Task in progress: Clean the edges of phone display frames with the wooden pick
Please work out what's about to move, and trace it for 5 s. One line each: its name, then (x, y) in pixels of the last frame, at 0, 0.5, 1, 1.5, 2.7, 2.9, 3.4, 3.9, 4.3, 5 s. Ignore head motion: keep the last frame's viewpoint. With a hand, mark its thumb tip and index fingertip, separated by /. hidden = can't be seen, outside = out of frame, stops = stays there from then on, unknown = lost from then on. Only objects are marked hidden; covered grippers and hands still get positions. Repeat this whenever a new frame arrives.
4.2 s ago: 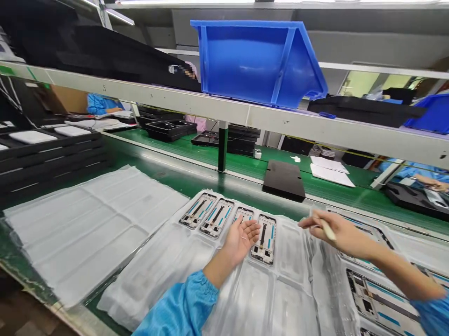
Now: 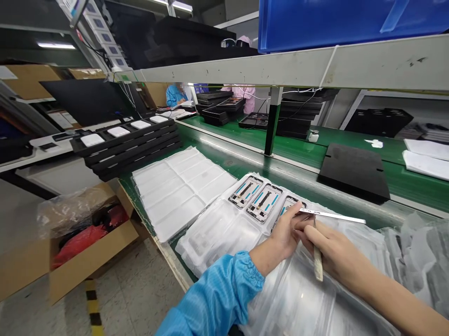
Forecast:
wooden pick: (317, 254) (334, 240) (331, 239) (330, 239) (316, 243) (317, 241) (311, 245) (339, 237) (320, 235) (314, 228)
phone display frame: (330, 216) (315, 216) (312, 217) (313, 216) (322, 223) (317, 219) (318, 218) (313, 217) stops
left hand: (300, 202)/(311, 212) (304, 205)/(301, 210) (306, 206)/(304, 212) (305, 205)/(305, 212) (293, 200)/(305, 208) (282, 197)/(301, 204) (282, 201)/(302, 202) (280, 199)/(299, 202) stops
right hand: (310, 237)/(313, 252) (317, 221)/(324, 233) (315, 220)/(322, 234) (314, 221)/(324, 235) (305, 227)/(316, 238) (310, 233)/(316, 238) (309, 233)/(309, 242) (315, 221)/(306, 224) (301, 227)/(293, 220) (302, 228)/(294, 230)

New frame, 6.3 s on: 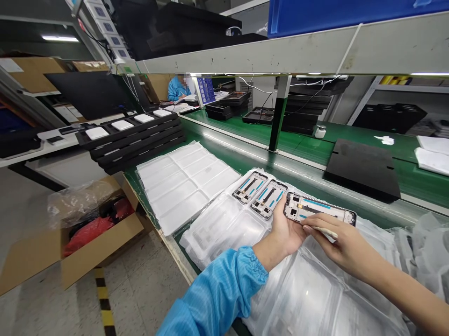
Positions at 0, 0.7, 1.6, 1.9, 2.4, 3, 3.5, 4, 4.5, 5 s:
wooden pick: (323, 231) (325, 224) (323, 228) (322, 230) (324, 229) (320, 225) (322, 230) (318, 245) (334, 228) (329, 224)
right hand: (312, 228)/(301, 228) (311, 224)/(305, 229) (310, 227)/(300, 228) (310, 229)/(300, 228) (310, 227)/(300, 230) (310, 227)/(304, 230) (311, 229)/(302, 229) (318, 237)/(298, 231) (313, 224)/(305, 222) (308, 224)/(316, 214)

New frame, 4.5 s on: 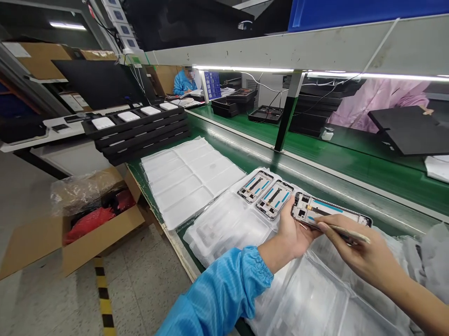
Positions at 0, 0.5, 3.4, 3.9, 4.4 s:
wooden pick: (345, 232) (338, 228) hidden hidden (394, 237)
right hand: (323, 227)/(315, 225) (317, 227)/(325, 217) unknown

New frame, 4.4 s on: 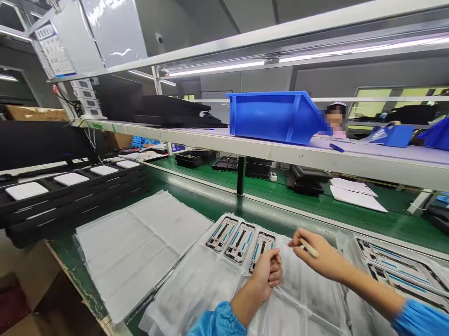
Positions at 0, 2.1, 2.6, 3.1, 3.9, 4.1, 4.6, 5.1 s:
wooden pick: (308, 247) hidden hidden (290, 288) (284, 280) (290, 271) (291, 259) (291, 261)
phone display frame: (262, 251) (288, 240) (261, 240) (274, 229) (289, 239) (288, 242) (276, 247) (274, 249)
left hand: (278, 247)/(274, 259) (268, 238)/(267, 233) (258, 237)/(269, 235) (251, 231)/(266, 235) (264, 235)/(278, 243) (265, 234)/(272, 242) (270, 236)/(267, 245) (273, 238)/(268, 245)

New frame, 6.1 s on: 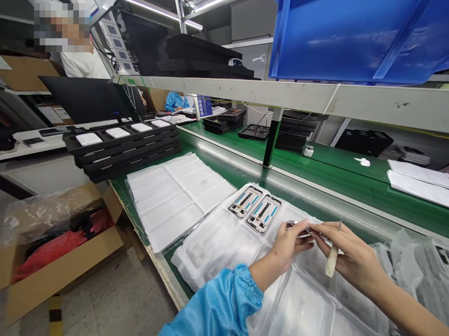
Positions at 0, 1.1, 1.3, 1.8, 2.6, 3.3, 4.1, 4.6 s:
wooden pick: (333, 255) (332, 250) (329, 253) (325, 249) (321, 248) (328, 246) (319, 249) (337, 258)
phone display frame: (304, 231) (308, 231) (308, 231) (307, 230) (307, 229) (311, 228) (318, 233) (316, 232)
left hand: (308, 219)/(301, 225) (308, 220)/(300, 226) (308, 220)/(299, 226) (309, 220)/(299, 226) (309, 221)/(295, 222) (302, 217)/(302, 223) (294, 212)/(302, 218) (282, 208)/(302, 217)
right hand: (317, 237)/(308, 228) (319, 235)/(314, 231) (319, 234)/(313, 231) (333, 239)/(311, 231) (334, 240)/(310, 230) (321, 235)/(313, 224) (310, 238)/(305, 236) (315, 240)/(302, 225)

